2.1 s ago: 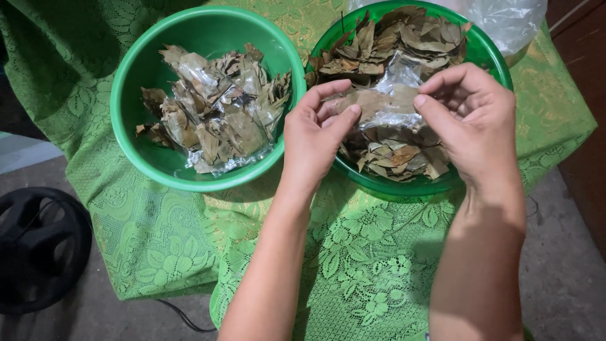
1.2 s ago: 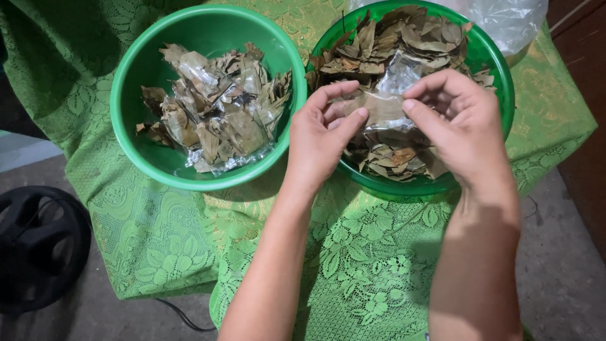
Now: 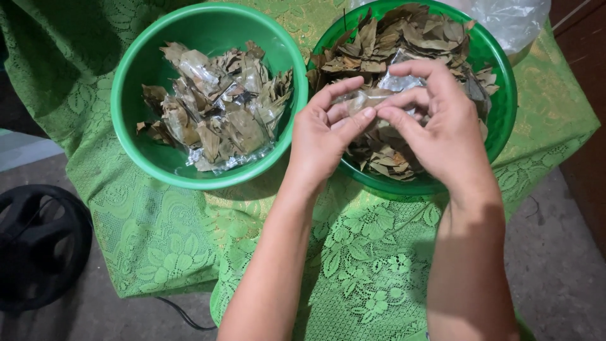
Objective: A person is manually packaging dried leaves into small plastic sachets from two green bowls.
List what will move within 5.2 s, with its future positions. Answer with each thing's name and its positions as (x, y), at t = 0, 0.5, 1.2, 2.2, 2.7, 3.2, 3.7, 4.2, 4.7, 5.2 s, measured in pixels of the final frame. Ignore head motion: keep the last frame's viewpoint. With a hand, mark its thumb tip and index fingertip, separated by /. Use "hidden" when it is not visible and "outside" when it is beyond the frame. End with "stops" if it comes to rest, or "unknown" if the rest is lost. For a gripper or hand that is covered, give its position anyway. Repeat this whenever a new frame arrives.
small clear plastic sachet of dried leaves: (365, 102) (333, 72) (343, 64) (361, 78) (368, 85) (368, 86) (375, 94) (373, 91) stops
pair of long brown dried leaves: hidden hidden (418, 86) (462, 66) (464, 65) (469, 65) (444, 71) (427, 73) (452, 54) (409, 77)
left hand: (373, 116)/(362, 80) (321, 86)/(300, 57) (336, 84)/(317, 58) (357, 94)/(339, 62) (364, 100)/(348, 65) (366, 100)/(349, 65) (375, 107)/(359, 70) (374, 105)/(358, 69) (373, 105)/(357, 67) (370, 102)/(354, 68)
right hand: (382, 114)/(394, 72) (393, 112)/(381, 101) (421, 92)/(419, 82) (479, 57)/(494, 53) (482, 55)/(497, 52) (494, 49)/(510, 51) (465, 61)/(479, 54) (439, 76)/(448, 66) (469, 52)/(496, 53) (428, 79)/(445, 70)

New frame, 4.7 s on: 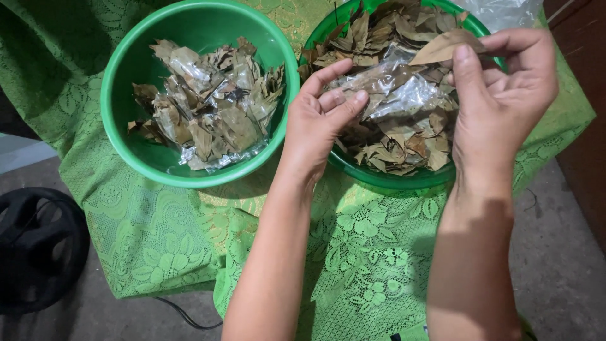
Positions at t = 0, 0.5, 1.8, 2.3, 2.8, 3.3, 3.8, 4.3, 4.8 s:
small clear plastic sachet of dried leaves: (367, 83) (365, 83) (356, 75) (360, 75) (360, 76) (364, 80) (364, 82) (361, 88) (362, 89)
pair of long brown dried leaves: (445, 47) (402, 72) (354, 72) (361, 73) (361, 75) (366, 80) (366, 82) (361, 88) (364, 89)
small olive dried leaf piece: hidden hidden hidden hidden (438, 51) (418, 58) (411, 65) (394, 87) (396, 87)
left hand: (366, 100)/(350, 63) (363, 98)/(346, 63) (346, 88)/(329, 59) (354, 87)/(336, 57) (353, 88)/(337, 57) (358, 93)/(342, 60) stops
right hand: (462, 45)/(489, 45) (422, 74)/(439, 63) (424, 68)/(418, 61) (383, 120)/(379, 99) (456, 56)/(473, 45) (431, 62)/(447, 53) (423, 67)/(440, 55) (409, 82)/(412, 70) (410, 82)/(416, 71)

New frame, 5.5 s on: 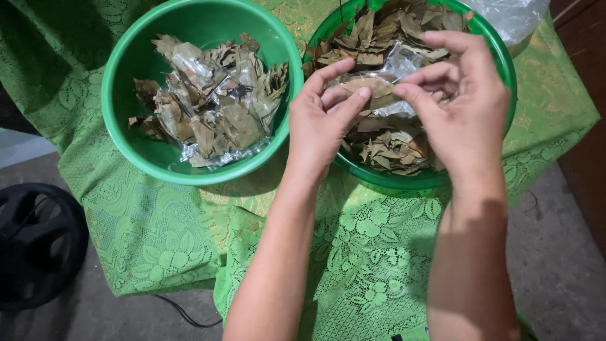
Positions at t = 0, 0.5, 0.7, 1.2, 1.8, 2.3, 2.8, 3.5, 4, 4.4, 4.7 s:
small clear plastic sachet of dried leaves: (367, 89) (368, 89) (368, 90) (353, 68) (342, 61) (361, 75) (362, 79) (371, 90) (375, 94) stops
olive-green dried leaf: hidden hidden hidden hidden hidden (441, 55) (429, 78) (440, 80) (437, 81) (433, 81) (430, 81)
left hand: (368, 93)/(354, 63) (372, 96)/(359, 64) (375, 97)/(360, 64) (353, 80)/(332, 50) (339, 77)/(317, 45) (358, 90)/(340, 54) (358, 90)/(341, 55) (368, 98)/(350, 57) (371, 99)/(354, 58) stops
right hand: (400, 87)/(429, 40) (395, 85)/(422, 37) (398, 82)/(417, 51) (449, 51)/(471, 19) (401, 146)/(404, 140) (451, 64)/(460, 42) (447, 63)/(455, 55) (458, 59)/(472, 50) (452, 59)/(468, 50) (445, 58)/(460, 52) (444, 59)/(458, 52)

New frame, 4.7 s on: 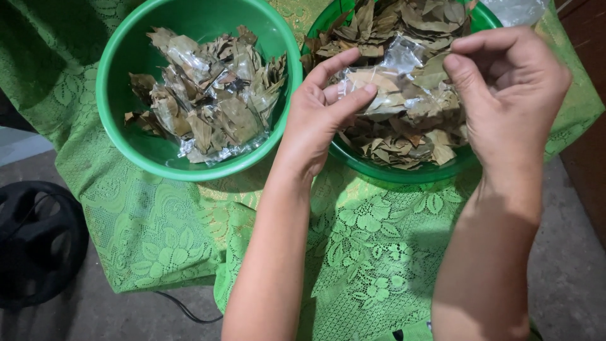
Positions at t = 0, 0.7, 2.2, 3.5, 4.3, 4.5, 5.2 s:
small clear plastic sachet of dried leaves: (377, 87) (376, 86) (378, 97) (375, 88) (379, 86) (377, 83) (399, 72)
olive-green dried leaf: (433, 73) (414, 75) (427, 85) (412, 81) (407, 83) (402, 78) (406, 71)
left hand: (373, 94)/(355, 52) (374, 92)/(357, 52) (372, 99)/(360, 59) (373, 96)/(358, 55) (380, 95)/(366, 53) (380, 93)/(363, 52) (408, 85)/(401, 53)
right hand: (447, 50)/(462, 43) (430, 59)/(442, 50) (443, 63)/(449, 53) (430, 69)/(442, 52) (427, 71)/(436, 59) (422, 68)/(429, 57) (425, 63)/(448, 40)

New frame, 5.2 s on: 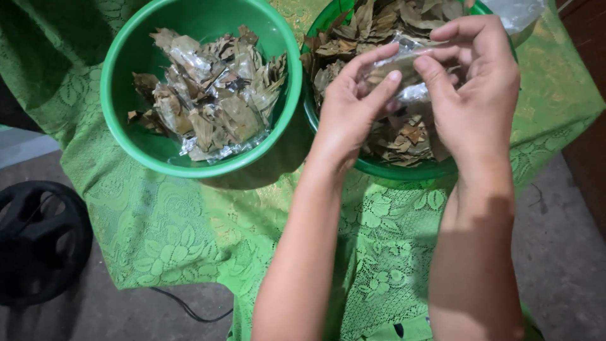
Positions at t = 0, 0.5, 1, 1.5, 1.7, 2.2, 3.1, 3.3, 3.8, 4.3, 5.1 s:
small clear plastic sachet of dried leaves: (393, 68) (399, 77) (360, 49) (343, 32) (352, 56) (349, 64) (337, 61) (332, 57) (348, 42) (351, 121) (334, 65)
broad pale dried leaf: hidden hidden hidden hidden hidden hidden hidden hidden outside (400, 104) (367, 66)
left hand: (402, 81)/(395, 49) (392, 61)/(404, 60) (340, 39)/(363, 33) (317, 17)/(332, 5) (331, 47)/(341, 36) (320, 46)/(342, 46) (321, 41)/(332, 32) (316, 41)/(326, 31) (332, 20)/(341, 15) (338, 104)/(346, 98) (315, 45)/(326, 38)
right hand: (419, 59)/(440, 35) (409, 60)/(445, 21) (443, 59)/(444, 41) (409, 64)/(408, 48) (405, 68)/(400, 64) (474, 27)/(481, 4) (433, 40)/(440, 16) (426, 11)/outside outside (419, 101)/(423, 95) (366, 85)/(372, 45)

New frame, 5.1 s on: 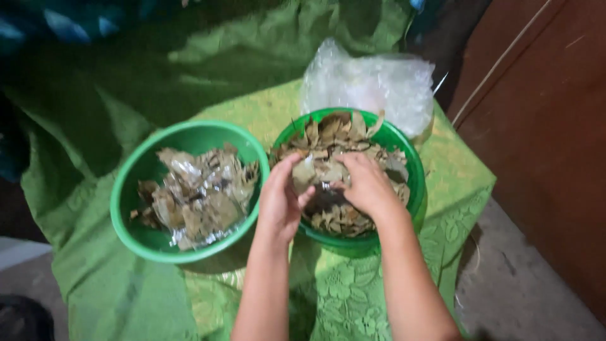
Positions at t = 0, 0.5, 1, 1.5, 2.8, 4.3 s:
small clear plastic sachet of dried leaves: (305, 173) (290, 175) (295, 168) (311, 170) (337, 177) (339, 165)
broad pale dried leaf: (331, 171) (342, 168) (338, 162) (350, 153) (348, 162) (366, 152)
left hand: (290, 161)/(298, 155) (274, 165)/(283, 158) (276, 159)/(285, 151) (294, 159)/(304, 152) (340, 167)/(336, 152) (334, 162)/(326, 149)
right hand: (332, 185)/(334, 157) (339, 172)/(337, 153) (350, 158)/(361, 142) (346, 171)/(348, 152) (349, 171)/(348, 147) (370, 152)/(379, 142)

